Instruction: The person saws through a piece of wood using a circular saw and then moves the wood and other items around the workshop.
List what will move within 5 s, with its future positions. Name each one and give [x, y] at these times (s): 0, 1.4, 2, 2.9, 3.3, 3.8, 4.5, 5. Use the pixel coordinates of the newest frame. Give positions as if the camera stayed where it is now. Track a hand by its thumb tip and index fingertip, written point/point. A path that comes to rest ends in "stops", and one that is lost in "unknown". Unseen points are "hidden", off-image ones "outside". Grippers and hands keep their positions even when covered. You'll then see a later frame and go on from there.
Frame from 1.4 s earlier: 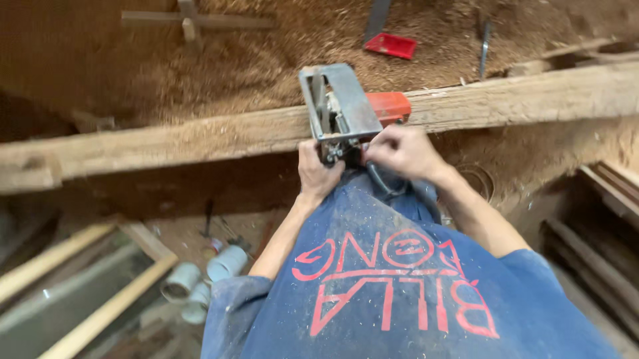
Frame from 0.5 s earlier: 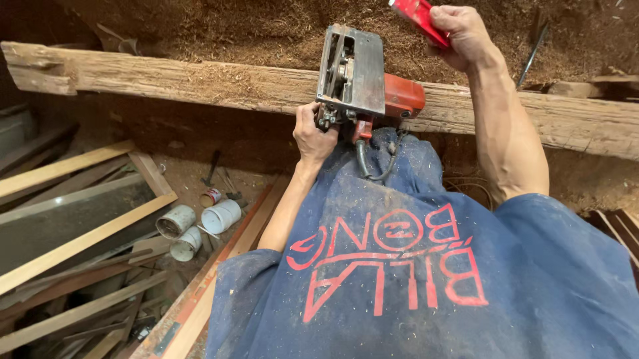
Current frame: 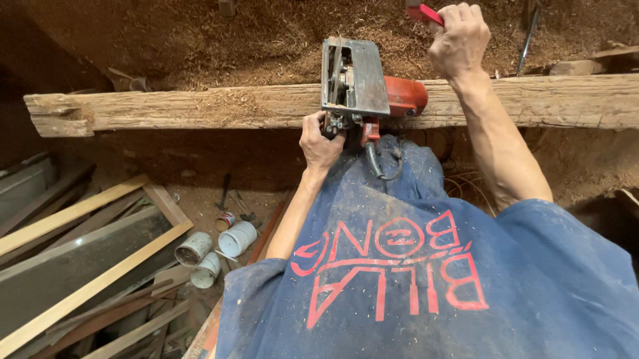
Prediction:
try square with red handle: [423, 12] [360, 61] stops
left hand: [341, 124]/[324, 111] [309, 80]/[316, 91] [325, 70]/[342, 85] [325, 72]/[342, 94] [326, 71]/[341, 91] [325, 70]/[340, 87] [325, 71]/[339, 95] [325, 72]/[330, 96]
right hand: [435, 20]/[439, 24] [372, 69]/[368, 63] [371, 71]/[369, 62] [373, 72]/[371, 62] [371, 70]/[369, 61] [367, 72]/[366, 62] [373, 75]/[370, 61] [374, 74]/[371, 60]

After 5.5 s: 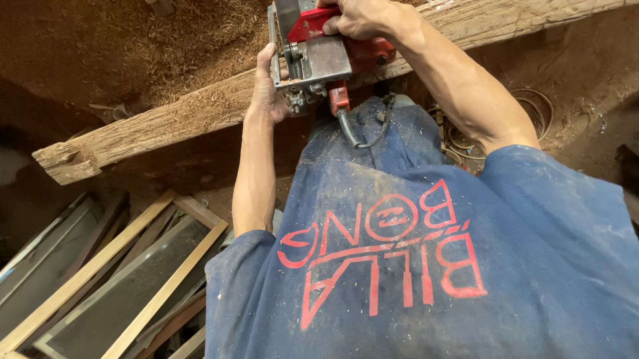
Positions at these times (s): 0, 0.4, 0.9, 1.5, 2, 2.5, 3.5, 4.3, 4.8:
left hand: [271, 45]/[299, 62] [272, 46]/[292, 69] [271, 46]/[298, 57] [268, 45]/[296, 65] [268, 46]/[298, 71] [269, 46]/[301, 65] [305, 73]/[304, 76] [310, 71]/[308, 72] [311, 70]/[307, 71]
right hand: [323, 30]/[318, 13] [327, 34]/[320, 22] [326, 34]/[320, 20] [326, 38]/[315, 19] [326, 39]/[313, 21] [329, 37]/[317, 21] [309, 89]/[318, 83] [329, 94]/[339, 97] [312, 99]/[325, 100]

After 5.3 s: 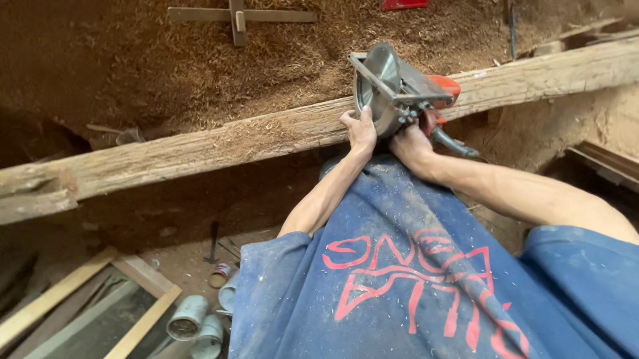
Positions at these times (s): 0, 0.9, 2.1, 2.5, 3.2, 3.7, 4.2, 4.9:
red and silver circular saw: [401, 92] [466, 109] [453, 120] [451, 125] [460, 134] [467, 136] [479, 113] [465, 113]
left hand: [367, 106]/[352, 112] [381, 75]/[380, 81] [369, 89]/[370, 98] [365, 97]/[369, 92] [370, 107]/[369, 101] [369, 104]/[376, 97] [393, 129]/[395, 121] [431, 158]/[421, 138]
right hand: [407, 142]/[408, 136] [471, 184]/[431, 165] [461, 196]/[424, 173] [453, 197]/[424, 157] [459, 188]/[436, 164] [461, 193]/[441, 165] [455, 186]/[440, 146] [526, 199]/[526, 167]

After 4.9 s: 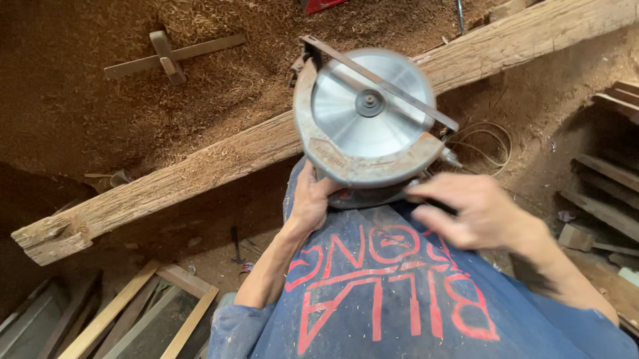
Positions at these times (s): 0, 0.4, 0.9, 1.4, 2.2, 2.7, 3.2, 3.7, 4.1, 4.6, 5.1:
red and silver circular saw: [367, 125] [351, 127] [356, 128] [407, 117] [503, 211] [544, 138] [529, 111] [541, 103] hidden hidden hidden
dark pen: [460, 16] [460, 16] [460, 16] [460, 16] [460, 16] [460, 16] [460, 16] outside [530, 23] outside hidden
left hand: [343, 174]/[338, 152] [334, 185]/[339, 179] [344, 181]/[340, 163] [377, 164]/[374, 153] [436, 63]/[424, 45] [457, 14]/[430, 3] [440, 22]/[424, 18] [450, 8]/[435, 15] [523, 33]/[517, 33] [262, 24]/[257, 37] [191, 14]/[185, 28]
right hand: [418, 214]/[410, 183] [440, 154]/[437, 144] [434, 143]/[434, 151] [386, 205]/[392, 162] [488, 211]/[492, 211] [531, 133]/[535, 133] [500, 108]/[497, 109] [509, 120]/[501, 118] [527, 50]/[518, 47] outside outside

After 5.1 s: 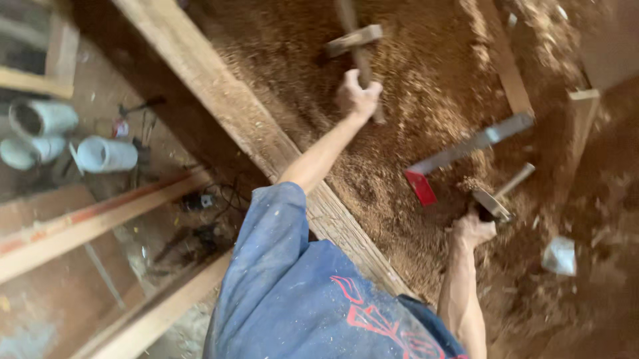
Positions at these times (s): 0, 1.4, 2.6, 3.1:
dark pen: hidden [343, 239] outside hidden
long planed timber with red edge: [100, 227] [100, 227] outside outside
left hand: [377, 84]/[365, 75] [133, 277]/[129, 279] outside [18, 255]/outside
right hand: [480, 201]/[481, 200] [339, 250]/[337, 243] outside/[15, 234] outside

